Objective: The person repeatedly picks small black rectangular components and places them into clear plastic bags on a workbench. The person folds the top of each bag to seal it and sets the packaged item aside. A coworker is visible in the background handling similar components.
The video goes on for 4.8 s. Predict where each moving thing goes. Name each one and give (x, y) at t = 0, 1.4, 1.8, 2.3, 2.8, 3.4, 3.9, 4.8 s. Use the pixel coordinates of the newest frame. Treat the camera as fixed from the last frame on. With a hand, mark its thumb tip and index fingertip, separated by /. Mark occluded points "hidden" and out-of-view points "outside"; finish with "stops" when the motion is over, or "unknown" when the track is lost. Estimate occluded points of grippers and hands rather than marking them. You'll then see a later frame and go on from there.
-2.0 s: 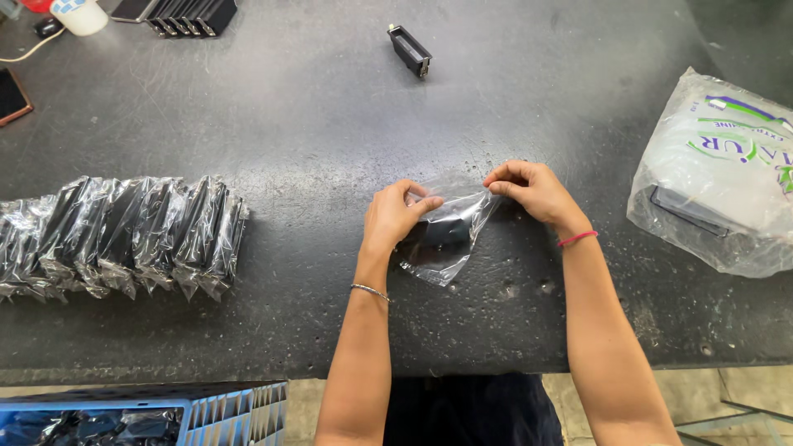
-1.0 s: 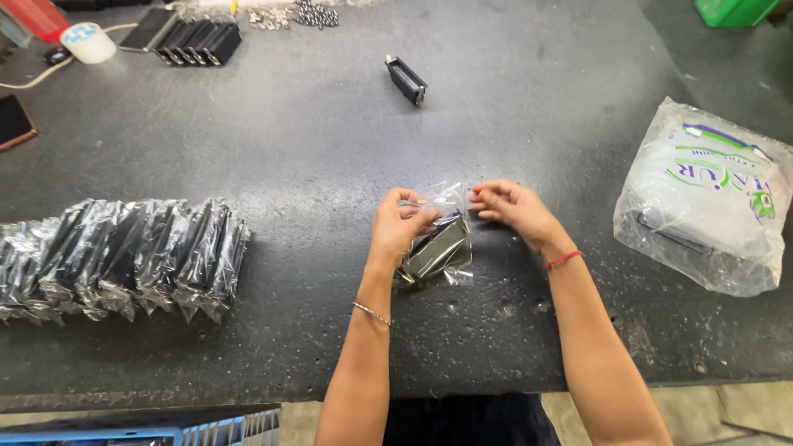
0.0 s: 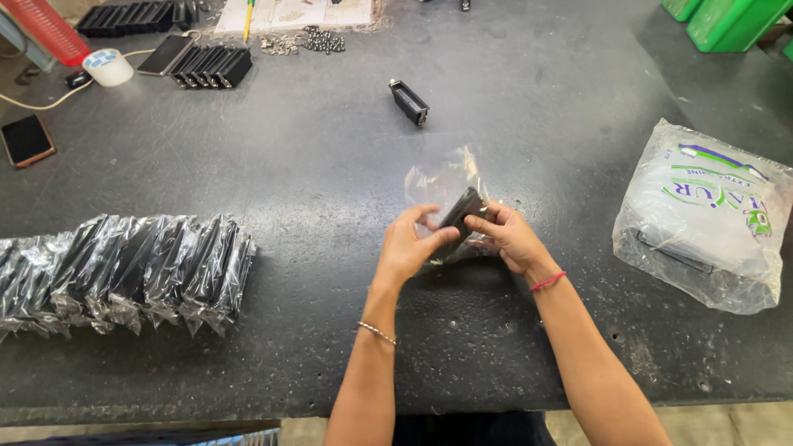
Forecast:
black component in clear plastic bag: (455, 225) (442, 250) (440, 258) (439, 231) (450, 233) (450, 233) (463, 229) (470, 228)
left hand: (453, 234)/(436, 211) (442, 224)/(433, 195) (455, 231)/(430, 192) (447, 223)/(441, 206) (456, 229)/(448, 206) (455, 229)/(447, 207) (459, 235)/(465, 200) (459, 232)/(470, 213)
right hand: (471, 219)/(466, 210) (453, 241)/(443, 228) (457, 250)/(446, 236) (491, 196)/(480, 193) (487, 202)/(484, 202) (472, 220)/(460, 207) (479, 212)/(468, 203) (477, 210)/(472, 208)

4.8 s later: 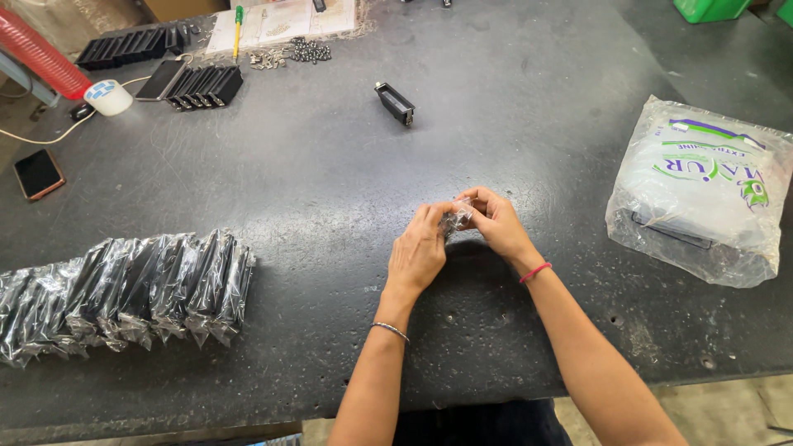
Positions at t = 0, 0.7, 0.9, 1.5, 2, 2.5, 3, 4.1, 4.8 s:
right hand: (460, 205)/(455, 203) (463, 207)/(450, 208) (459, 215)/(450, 210) (461, 209)/(454, 204) (457, 223)/(450, 207) (459, 213)/(450, 208) stops

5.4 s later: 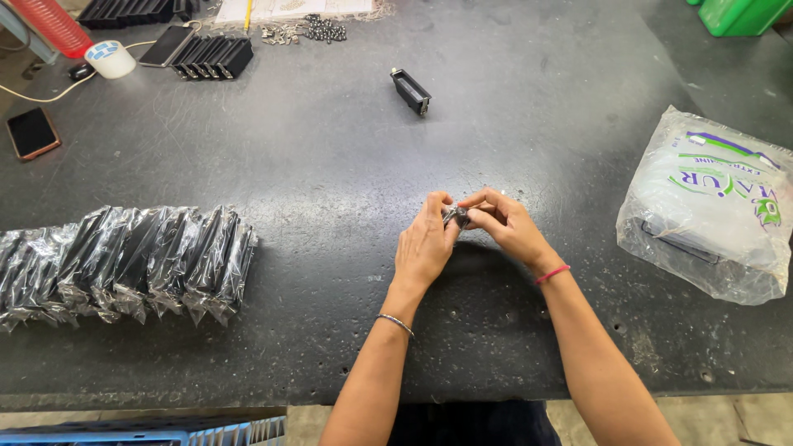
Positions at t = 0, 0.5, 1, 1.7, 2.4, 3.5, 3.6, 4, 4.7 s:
black component in clear plastic bag: (455, 218) (451, 221) (453, 223) (448, 215) (248, 284) (259, 271) stops
black rectangular component: (410, 92) (410, 92) (410, 92) (410, 92) (410, 92) (410, 92) (410, 92) (417, 111) (469, 251)
left hand: (455, 219)/(443, 200) (459, 226)/(448, 205) (457, 224)/(448, 209) (443, 246)/(427, 213) (252, 263)/(242, 240) (376, 180)/(363, 166) (376, 181)/(365, 166) (373, 181)/(362, 167) (391, 188)/(386, 175)
right hand: (470, 213)/(461, 207) (463, 219)/(467, 210) (462, 221)/(468, 214) (472, 217)/(466, 213) (464, 229)/(460, 226) (380, 151)/(392, 101) (372, 133)/(387, 80) (388, 139)/(400, 125) (621, 263)/(617, 254)

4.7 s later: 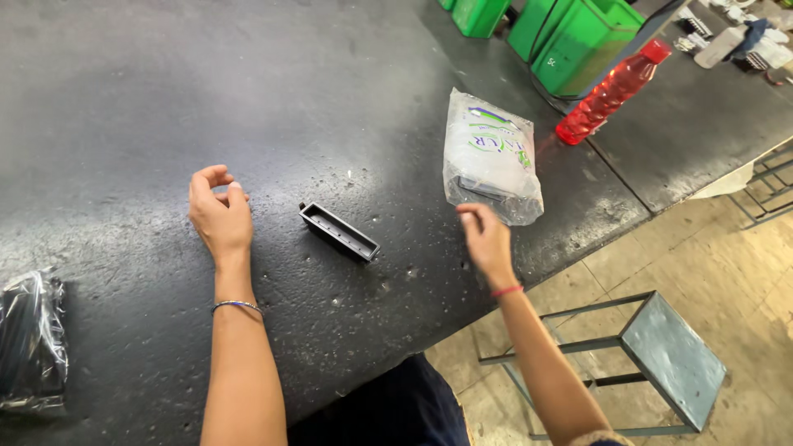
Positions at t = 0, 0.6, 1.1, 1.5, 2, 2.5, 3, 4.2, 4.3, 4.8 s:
left hand: (232, 182)/(222, 168) (234, 184)/(228, 171) (236, 185)/(233, 174) (231, 187)/(226, 174) (231, 187)/(228, 175) (234, 189)/(229, 174) (237, 189)/(234, 177) (248, 189)/(247, 178) (248, 183)/(247, 171) (431, 228)/(435, 212)
right hand: (465, 213)/(460, 207) (479, 196)/(481, 187) (483, 175)/(490, 177) (499, 162)/(504, 159) (479, 176)/(498, 182) (481, 175)/(500, 175) (469, 172)/(487, 171) (474, 183)/(475, 179) (472, 193)/(467, 189) (465, 251)/(460, 246)

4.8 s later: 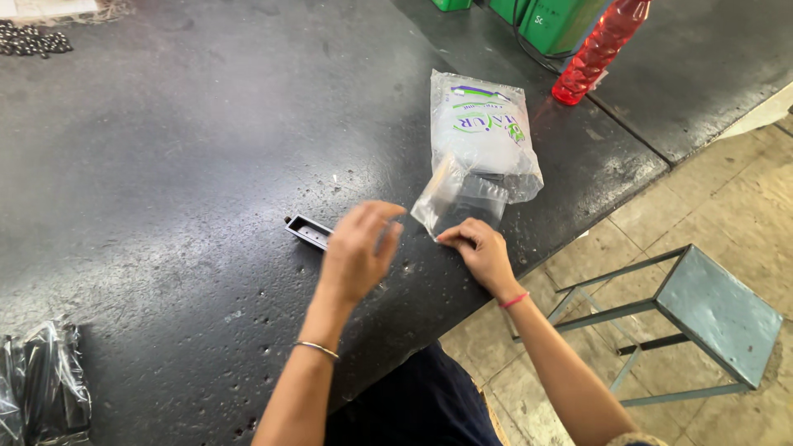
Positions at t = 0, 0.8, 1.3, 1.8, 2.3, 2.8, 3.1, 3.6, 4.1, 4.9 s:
small clear plastic bag: (456, 202) (436, 228) (436, 227) (462, 261) (209, 191) (159, 186) (123, 181) (237, 182) (271, 185) (294, 193)
small clear plastic bag: (463, 202) (445, 228) (482, 204) (507, 150) hidden hidden hidden hidden hidden hidden
left hand: (399, 227)/(399, 211) (418, 262)/(418, 265) (420, 261)/(423, 262) (439, 268)/(443, 264) (142, 201)/(152, 197) (134, 208)/(133, 195) (127, 204)/(116, 190) (220, 189)/(211, 169) (259, 191)/(248, 171) (273, 184)/(282, 207)
right hand: (450, 242)/(444, 238) (440, 252)/(448, 230) (493, 203)/(491, 212) (501, 144)/(501, 129) (455, 139)/(472, 97) (371, 181)/(377, 166) (349, 217)/(351, 207) (310, 165)/(304, 157) (284, 189)/(283, 170) (302, 178)/(313, 192)

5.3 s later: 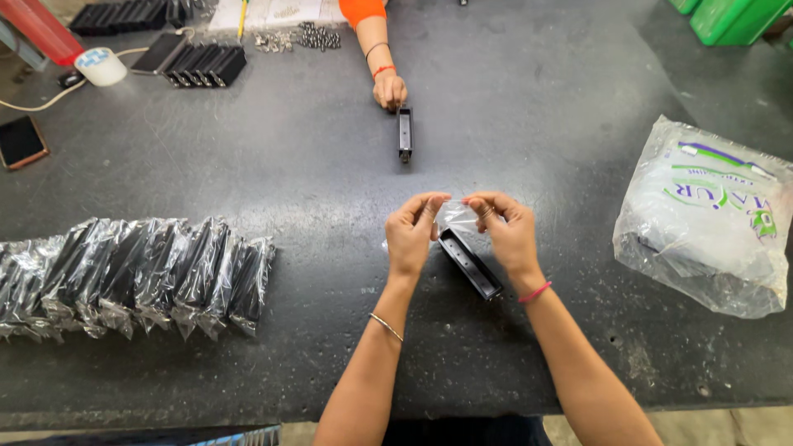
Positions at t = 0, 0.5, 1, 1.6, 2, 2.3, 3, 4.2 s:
small clear plastic bag: (454, 219) (434, 233) (468, 253) (511, 233) (543, 199) (558, 201) (551, 204) (429, 201)
left hand: (438, 199)/(445, 202) (398, 190)/(406, 202) (419, 198)/(423, 215) (473, 228)/(482, 232) (517, 268)/(509, 286) (522, 272)/(511, 292) (519, 271)/(509, 290) (387, 187)/(383, 194)
right hand: (474, 201)/(467, 200) (476, 220)/(475, 232) (521, 183)/(514, 206) (529, 229)/(518, 205) (509, 191)/(536, 159) (511, 186)/(528, 181) (492, 194)/(523, 158) (438, 253)/(453, 187)

